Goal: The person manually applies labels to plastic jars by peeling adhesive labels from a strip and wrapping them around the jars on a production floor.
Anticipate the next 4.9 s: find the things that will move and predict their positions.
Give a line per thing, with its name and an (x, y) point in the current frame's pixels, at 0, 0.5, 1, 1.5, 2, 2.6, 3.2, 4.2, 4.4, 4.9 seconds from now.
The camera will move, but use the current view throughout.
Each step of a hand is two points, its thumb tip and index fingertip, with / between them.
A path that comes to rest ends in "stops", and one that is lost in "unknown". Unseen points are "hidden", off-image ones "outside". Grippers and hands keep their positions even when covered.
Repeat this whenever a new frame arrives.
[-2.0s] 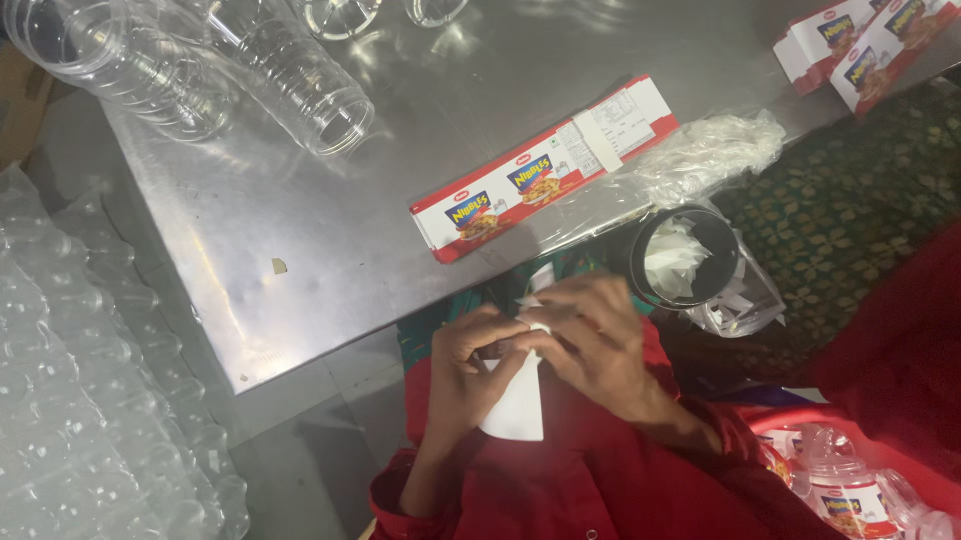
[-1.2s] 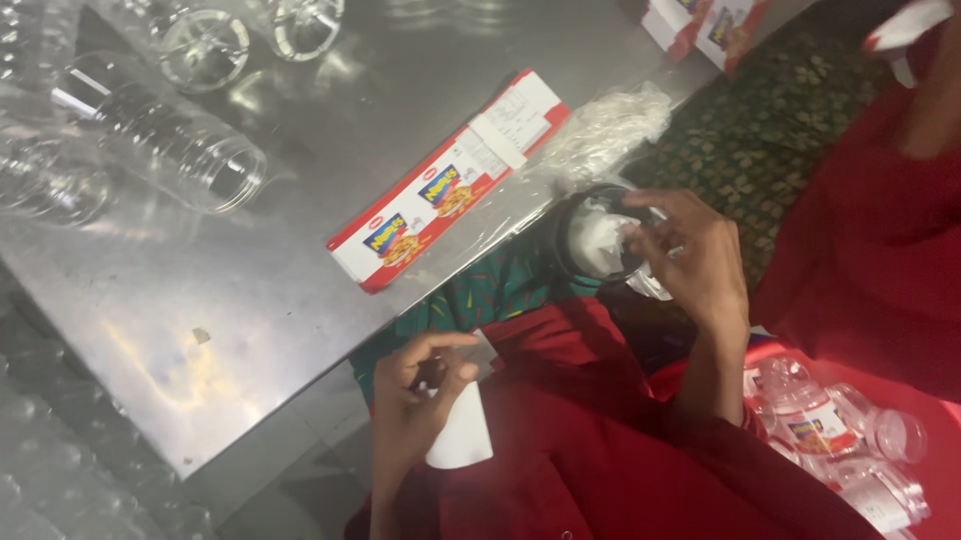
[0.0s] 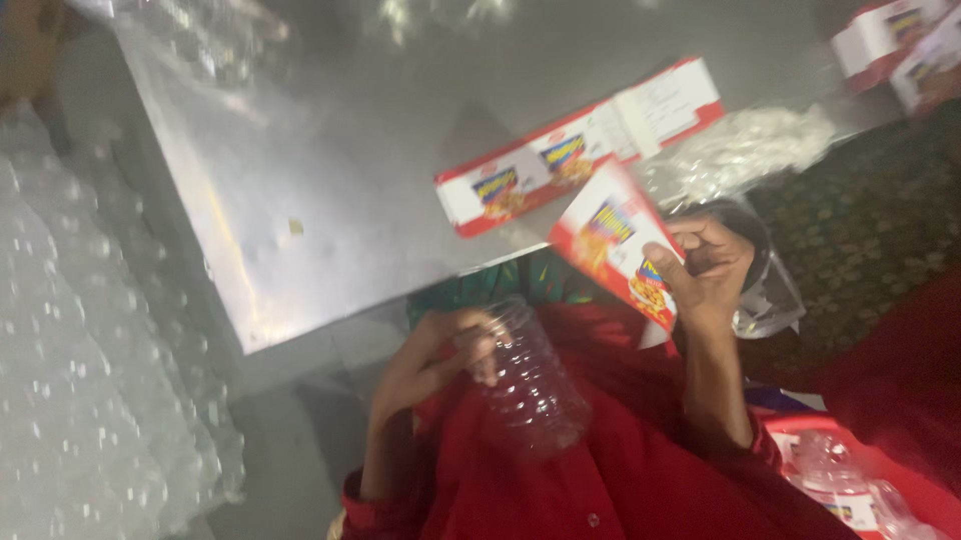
clear plastic jar: (526, 375) (499, 384) (508, 396) (504, 244) (524, 288) (334, 109) stops
red and white Nibbles label: (623, 247) (549, 389) (518, 398) (499, 255) (541, 284) (360, 128) stops
red and white Nibbles label: hidden hidden hidden hidden hidden (583, 150) (574, 135) (509, 316) (539, 324) (456, 305)
left hand: (485, 343)/(493, 334) (467, 428)/(501, 329) (466, 415)/(493, 353) (453, 302)/(453, 250) (519, 334)/(507, 286) (382, 146)/(329, 94) (534, 278)/(470, 204) (530, 321)/(529, 314) (552, 331)/(546, 326) (293, 297)/(295, 294)
right hand: (650, 248)/(659, 237) (562, 368)/(552, 346) (548, 368)/(536, 354) (552, 338)/(568, 310) (562, 304)/(588, 266) (542, 208)/(523, 164) (570, 165)/(568, 161) (524, 321)/(527, 301) (601, 278)/(595, 283) (550, 311)/(554, 293)

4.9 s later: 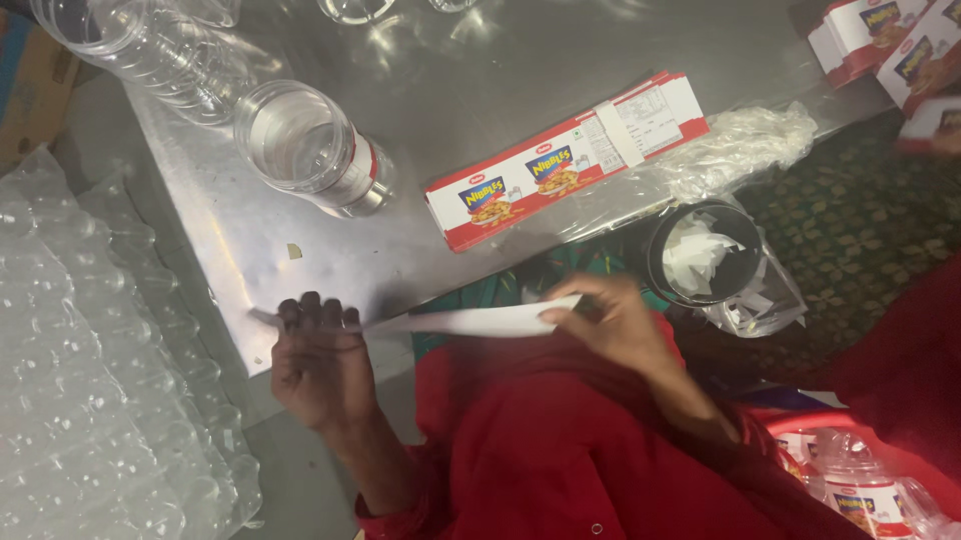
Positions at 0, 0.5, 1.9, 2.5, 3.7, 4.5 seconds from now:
clear plastic jar: (150, 54) (150, 54) (150, 54) (150, 54) (107, 220) (496, 397)
red and white Nibbles label: (451, 321) (520, 369) (547, 397) (534, 399) (614, 246) (534, 400)
left hand: (291, 327)/(292, 324) (533, 344)/(526, 338) (558, 355)/(553, 340) (546, 378)/(542, 317) (97, 290)/(127, 294) (459, 444)/(475, 371)
right hand: (543, 319)/(546, 301) (548, 301)/(560, 290) (550, 350)/(562, 320) (724, 258)/(716, 237) (647, 236)/(647, 228) (556, 374)/(544, 351)

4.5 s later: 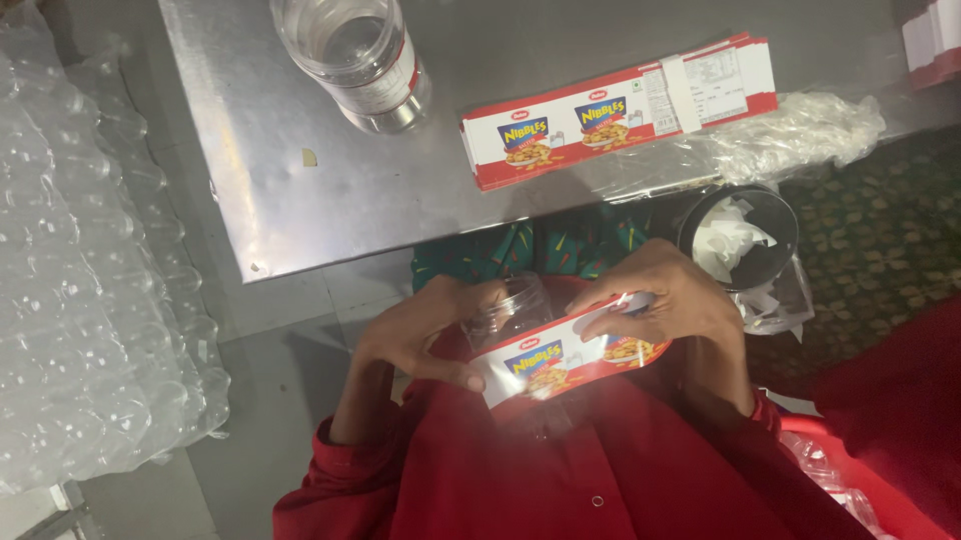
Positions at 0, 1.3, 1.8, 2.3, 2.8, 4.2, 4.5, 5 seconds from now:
clear plastic jar: (526, 348) (580, 253) (558, 286) outside stops
red and white Nibbles label: (563, 357) (572, 250) (569, 294) (368, 41) stops
red and white Nibbles label: hidden hidden hidden (627, 97) (639, 90) (563, 274) (561, 278) (453, 271)
white backing paper strips: hidden hidden hidden hidden hidden (677, 238) (631, 240) (609, 242)
left hand: (481, 389)/(504, 319) (515, 284)/(516, 224) (538, 296)/(529, 257) (366, 76)/outside (513, 206)/(459, 147) (565, 297)/(557, 292) (533, 294)/(526, 292) (305, 244)/(304, 223)
right hand: (587, 335)/(579, 310) (591, 290)/(596, 285) (592, 215)/(679, 129) (555, 150)/(554, 82) (582, 131)/(578, 119) (717, 203)/(705, 214) (636, 215)/(642, 219) (551, 299)/(546, 281)

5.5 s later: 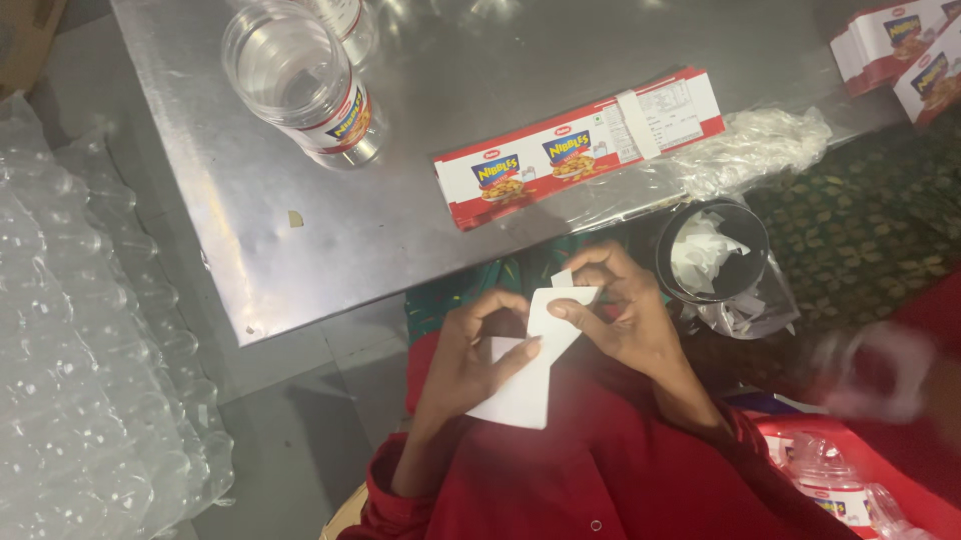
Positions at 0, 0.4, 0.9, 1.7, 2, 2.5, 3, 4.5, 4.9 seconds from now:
red and white Nibbles label: (529, 360) (528, 345) (542, 370) (533, 375) (529, 372) (622, 429) (668, 248) (587, 384) (560, 373)
white backing paper strips: (563, 279) (638, 251) (552, 293) (748, 243) hidden hidden hidden hidden hidden
left hand: (540, 344)/(530, 320) (531, 328)/(523, 320) (555, 344)/(554, 336) (532, 354)/(523, 315) (529, 347)/(522, 311) (728, 418)/(774, 311) outside (481, 384)/(505, 327) (476, 395)/(517, 318)
right hand: (560, 310)/(572, 273) (616, 275)/(635, 272) (570, 313)/(569, 315) (757, 234)/(794, 230) (765, 231)/(768, 207) (609, 297)/(618, 282) (691, 239)/(686, 245) (612, 362)/(601, 342) (573, 351)/(563, 331)

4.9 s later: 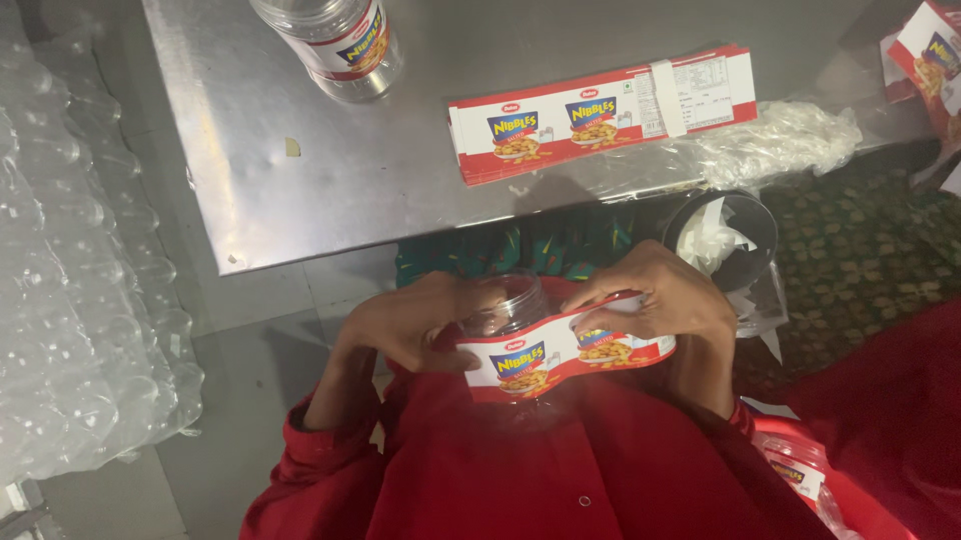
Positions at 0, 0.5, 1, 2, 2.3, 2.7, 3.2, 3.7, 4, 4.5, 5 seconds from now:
clear plastic jar: (514, 348) (528, 342) (559, 200) (357, 161) (295, 102) (274, 109) stops
red and white Nibbles label: (563, 351) (513, 327) (539, 197) (389, 153) (328, 123) (320, 133) stops
red and white Nibbles label: hidden hidden (561, 289) (578, 260) (600, 229) (507, 278) (566, 275) (525, 277) (565, 292) (465, 305) (538, 314)
left hand: (473, 363)/(526, 289) (467, 346)/(484, 287) (499, 253)/(486, 197) (382, 179)/(373, 171) (347, 117)/(267, 55) (453, 280)/(475, 272) (561, 315)/(560, 291) (553, 287)/(550, 275) (561, 308)/(549, 306) (369, 241)/(388, 240) (567, 292)/(547, 285)
right hand: (581, 330)/(573, 308) (583, 367)/(552, 271) (561, 307)/(587, 278) (625, 232)/(644, 202) (614, 238)/(618, 218) (558, 313)/(559, 308) (591, 262)/(614, 220) (551, 282)/(556, 262) (738, 213)/(723, 226) (580, 274)/(580, 258) (565, 283)/(572, 268)

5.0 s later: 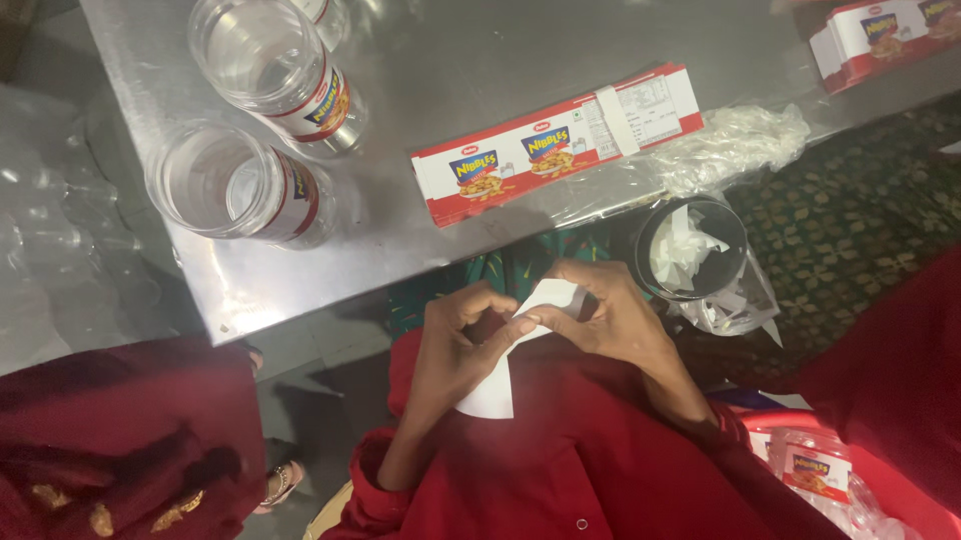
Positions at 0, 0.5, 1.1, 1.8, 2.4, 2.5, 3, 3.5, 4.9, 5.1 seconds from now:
clear plastic jar: hidden hidden hidden hidden hidden hidden hidden hidden (585, 286) (540, 353)
red and white Nibbles label: (510, 345) (516, 342) (524, 337) (524, 343) (539, 351) (538, 350) (538, 354) (553, 375) (698, 238) (673, 251)
white backing paper strips: hidden hidden (601, 262) (610, 285) (745, 248) (782, 225) (702, 234) hidden hidden hidden
left hand: (534, 320)/(516, 316) (527, 333)/(513, 332) (529, 321)/(523, 317) (535, 328)/(529, 325) (549, 341)/(545, 334) (545, 340)/(539, 336) (546, 344)/(544, 328) (607, 341)/(620, 340) (583, 346)/(574, 185) (552, 349)/(516, 268)
right hand: (532, 312)/(537, 296) (547, 297)/(578, 263) (562, 281)/(577, 253) (595, 299)/(602, 289) (779, 230)/(762, 241) (799, 217)/(786, 221) (722, 233)/(746, 230) (629, 302)/(645, 249) (723, 234)/(707, 232) (698, 245)/(702, 240)

